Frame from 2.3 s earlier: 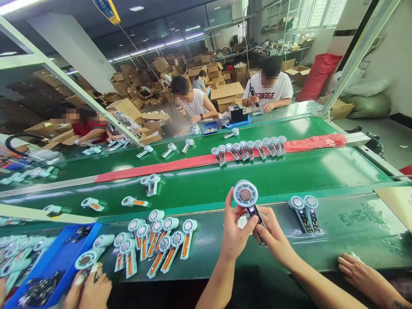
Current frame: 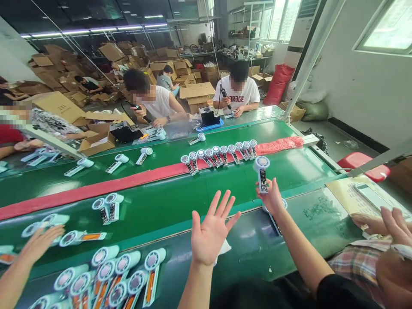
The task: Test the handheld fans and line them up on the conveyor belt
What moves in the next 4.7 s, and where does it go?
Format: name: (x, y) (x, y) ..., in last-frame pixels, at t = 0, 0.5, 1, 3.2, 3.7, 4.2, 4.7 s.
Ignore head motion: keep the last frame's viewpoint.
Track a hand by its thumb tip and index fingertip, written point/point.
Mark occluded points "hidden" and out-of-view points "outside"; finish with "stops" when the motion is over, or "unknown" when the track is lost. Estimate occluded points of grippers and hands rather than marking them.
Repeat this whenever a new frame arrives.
light blue handheld fan: (262, 172) (261, 156) (260, 147) (263, 152) stops
white cloth glove: (223, 248) (223, 248) (223, 248) (223, 248) (223, 248) (216, 252) (238, 258)
left hand: (193, 209)/(220, 191) (204, 174)/(225, 160) (205, 176)/(228, 157) (253, 283)/outside (223, 248)/outside (211, 265)/outside (231, 256)/outside

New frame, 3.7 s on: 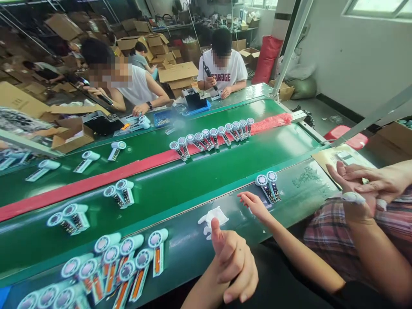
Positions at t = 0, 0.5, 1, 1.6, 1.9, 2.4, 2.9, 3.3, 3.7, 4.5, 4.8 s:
white cloth glove: (213, 219) (212, 224) (229, 219) (238, 218) (241, 216) (216, 221) (216, 221) (216, 221) (216, 221) (217, 221) (221, 227)
left hand: (216, 214)/(216, 265) (206, 229)/(210, 279) (225, 221)/(228, 271) (227, 222)/(230, 280) (231, 222)/(238, 277) (217, 227)/(225, 286) (240, 231)/(256, 282) (202, 219)/(195, 211) (202, 227)/(194, 219) (206, 229)/(202, 221) (209, 230)/(209, 227)
right hand: (241, 194)/(236, 197) (217, 221)/(214, 220) (233, 224)/(228, 221) (244, 208)/(240, 209) (250, 208)/(245, 209) (235, 216)/(228, 216) (237, 233)/(223, 221) (277, 193)/(276, 191) (282, 204)/(280, 197) stops

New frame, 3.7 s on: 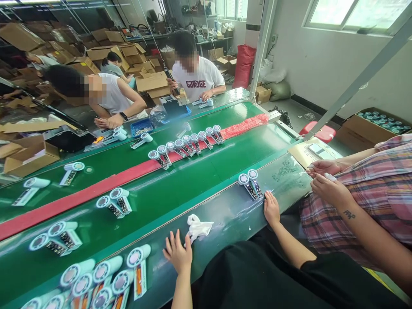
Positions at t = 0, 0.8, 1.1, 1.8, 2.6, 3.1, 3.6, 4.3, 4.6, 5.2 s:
white cloth glove: (199, 228) (199, 228) (203, 232) (199, 210) (229, 217) (220, 221) (225, 222) (202, 229) stops
light blue handheld fan: (247, 185) (247, 185) (247, 185) (247, 185) (247, 185) (247, 185) (247, 185) (247, 183) (246, 184) (223, 197)
left hand: (186, 236)/(179, 230) (191, 238)/(187, 230) (193, 239)/(195, 235) (199, 213)/(192, 208) (227, 215)/(226, 212) (220, 222)/(219, 219) (224, 222)/(224, 221) (197, 229)/(195, 234) (190, 235)/(183, 228) (229, 202)/(226, 197)
right hand: (265, 200)/(264, 194) (265, 199)/(262, 191) (265, 200)/(263, 192) (265, 200)/(263, 193) (253, 208)/(249, 209) (236, 220)/(234, 207) (230, 227)/(230, 226) (251, 192)/(253, 189) (248, 191)/(249, 190) (227, 210)/(228, 207)

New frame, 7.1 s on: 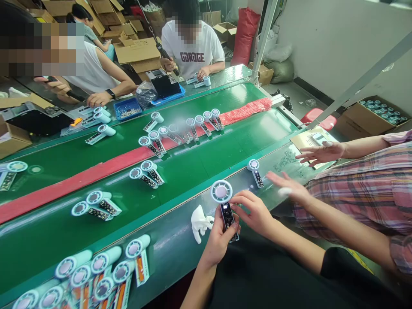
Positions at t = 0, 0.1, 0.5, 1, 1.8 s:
light blue handheld fan: (225, 206) (225, 206) (225, 203) (241, 190) (247, 189)
left hand: (236, 221)/(228, 204) (235, 219)/(227, 203) (230, 209)/(228, 206) (240, 189)/(245, 194) (239, 216)/(241, 216)
right hand: (234, 207)/(227, 205) (235, 207)/(225, 205) (234, 213)/(227, 204) (251, 213)/(249, 212) (252, 203)/(252, 197)

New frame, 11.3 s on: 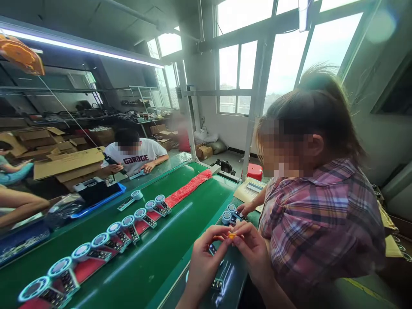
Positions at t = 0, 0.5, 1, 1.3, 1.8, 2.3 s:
small orange finger cot: (232, 236) (218, 243) (216, 258) (205, 260) (199, 264) (198, 257)
left hand: (231, 238)/(231, 233) (218, 241)/(217, 243) (215, 256)/(213, 257) (206, 266)/(205, 264) (195, 270)/(198, 271) (197, 264)/(198, 258)
right hand: (235, 237)/(236, 238) (223, 246)/(221, 245) (218, 267)/(210, 254) (206, 258)/(205, 260) (195, 268)/(193, 268) (198, 262)/(190, 251)

